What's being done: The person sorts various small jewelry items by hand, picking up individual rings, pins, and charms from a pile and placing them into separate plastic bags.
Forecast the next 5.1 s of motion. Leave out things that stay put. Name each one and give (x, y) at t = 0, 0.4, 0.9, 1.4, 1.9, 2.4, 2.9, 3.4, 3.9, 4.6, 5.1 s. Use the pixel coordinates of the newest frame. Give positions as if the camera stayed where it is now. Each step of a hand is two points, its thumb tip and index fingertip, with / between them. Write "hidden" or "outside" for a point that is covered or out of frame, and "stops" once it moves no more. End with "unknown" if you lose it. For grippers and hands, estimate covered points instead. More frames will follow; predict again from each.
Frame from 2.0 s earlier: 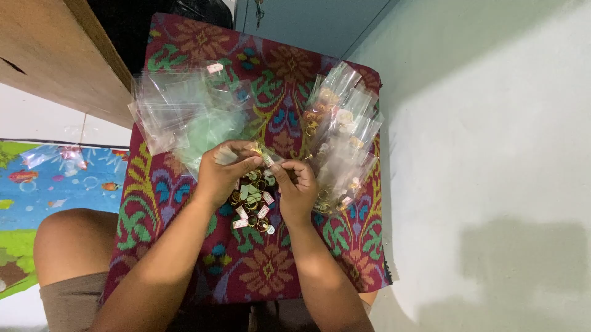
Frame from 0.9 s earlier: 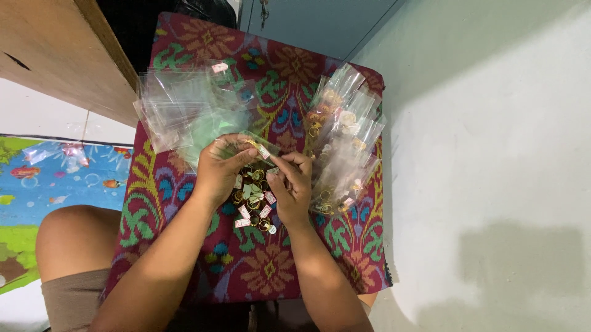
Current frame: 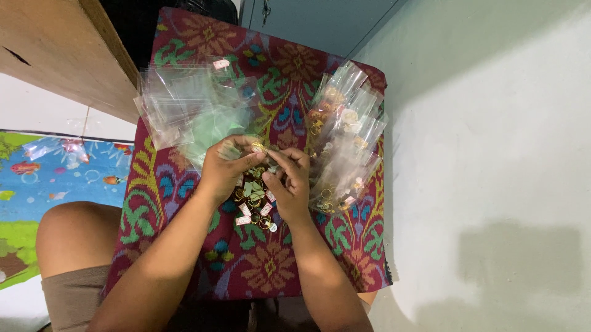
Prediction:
gold ring with white tag: (258, 148) (258, 147) (254, 151) (262, 150) (265, 144) (263, 141) (265, 144) (264, 150) (315, 203) hidden hidden
small clear plastic bag: (248, 148) (257, 146) (270, 156) (281, 155) (283, 153) (280, 152) (280, 153) (280, 154) (332, 189) (345, 185) (345, 185)
left hand: (266, 156)/(257, 145) (252, 149)/(258, 145) (255, 155)/(260, 157) (252, 150)/(255, 147) (254, 151)/(259, 149) (257, 154)/(259, 152) (258, 152)/(260, 153) (262, 153)/(261, 151) (249, 143)/(259, 140) (210, 132)/(217, 133) (242, 205)/(246, 188)
right hand: (267, 172)/(271, 150) (263, 174)/(267, 150) (263, 173)/(266, 149) (279, 165)/(270, 153) (270, 168)/(266, 153) (265, 172)/(287, 135) (275, 168)/(268, 153) (283, 167)/(286, 160) (331, 196)/(335, 189) (360, 214)/(361, 210) (268, 217)/(264, 206)

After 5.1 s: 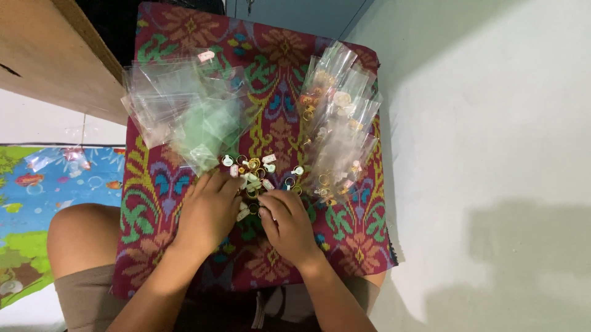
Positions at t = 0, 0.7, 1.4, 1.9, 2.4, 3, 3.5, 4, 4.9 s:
gold ring with white tag: hidden (251, 177) (241, 162) (229, 159) (214, 151) (252, 179) (257, 172) (278, 175) (271, 185)
left hand: (236, 196)/(240, 179) (249, 184)/(249, 160) (233, 162)/(235, 154) (221, 160)/(220, 151) (205, 153)/(203, 146) (251, 186)/(255, 180) (251, 182)/(255, 172) (225, 145)/(224, 136) (208, 144)/(210, 136)
right hand: (262, 206)/(258, 195) (249, 193)/(258, 161) (269, 184)/(270, 158) (272, 182)/(269, 167) (269, 175)/(265, 165) (253, 184)/(250, 177) (260, 178)/(257, 179) (280, 177)/(279, 175) (268, 183)/(267, 183)

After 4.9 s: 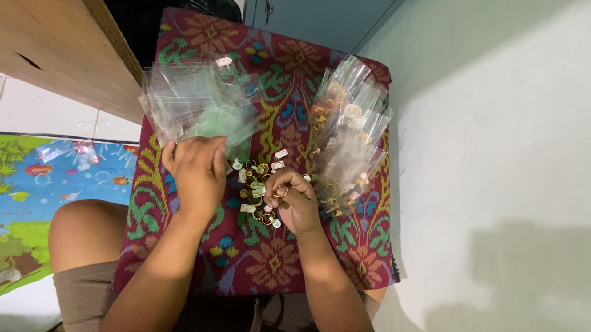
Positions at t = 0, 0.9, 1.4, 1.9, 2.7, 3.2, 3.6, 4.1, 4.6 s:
gold ring with white tag: (281, 191) (278, 191) (281, 182) (277, 180) (267, 185) (266, 181) (267, 181) (269, 177) (266, 176)
small clear plastic bag: (212, 148) (215, 148) (228, 141) (251, 163) (231, 151) (232, 151) (229, 149) (230, 152) (233, 163)
left hand: (224, 147)/(226, 140) (202, 138)/(205, 131) (223, 148)/(219, 142) (259, 186)/(256, 149) (241, 161)/(246, 162) (238, 157)/(239, 167) (238, 158)/(235, 171) (244, 163)/(240, 176) (250, 170)/(251, 171)
right hand: (278, 189)/(277, 189) (276, 189)/(274, 189) (280, 178)/(275, 176) (277, 177)/(274, 173) (268, 184)/(269, 182) (269, 183)/(271, 184) (270, 182)/(272, 182) stops

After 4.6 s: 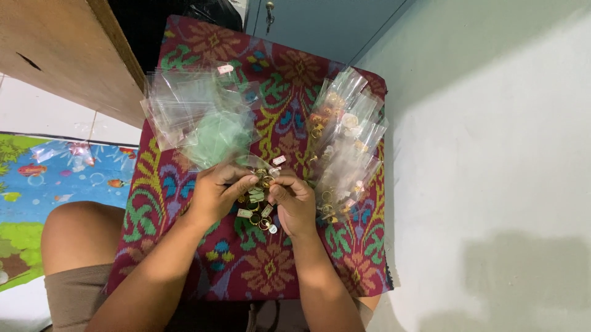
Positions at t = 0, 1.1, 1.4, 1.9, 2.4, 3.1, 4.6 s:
gold ring with white tag: (267, 183) (260, 180) (248, 168) (255, 177) (246, 170) (260, 175) (259, 176)
small clear plastic bag: (236, 169) (235, 171) (216, 163) (223, 172) (215, 162) (232, 167) (230, 174)
right hand: (273, 186)/(274, 185) (272, 187)/(266, 181) (268, 191)/(265, 186) (259, 198)/(259, 183) (270, 191)/(269, 185) (274, 175)/(274, 171) (271, 180)/(268, 176)

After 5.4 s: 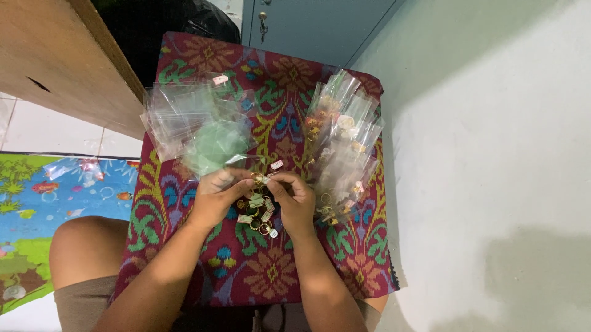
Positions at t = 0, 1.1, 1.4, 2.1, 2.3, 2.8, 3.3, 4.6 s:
right hand: (272, 181)/(271, 180) (270, 183)/(267, 178) (268, 185)/(265, 182) (266, 187)/(263, 176) (262, 189)/(259, 181) (263, 190)/(264, 175) (261, 189)/(260, 181) (265, 190)/(266, 173)

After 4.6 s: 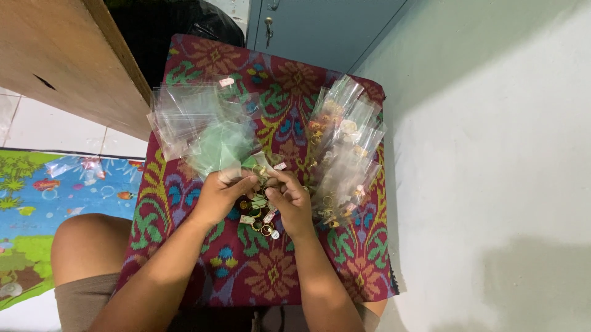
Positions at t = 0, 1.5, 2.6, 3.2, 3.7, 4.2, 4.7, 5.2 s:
small clear plastic bag: (243, 167) (246, 168) (255, 172) (255, 170) (256, 167) (253, 165) (254, 166) (251, 169)

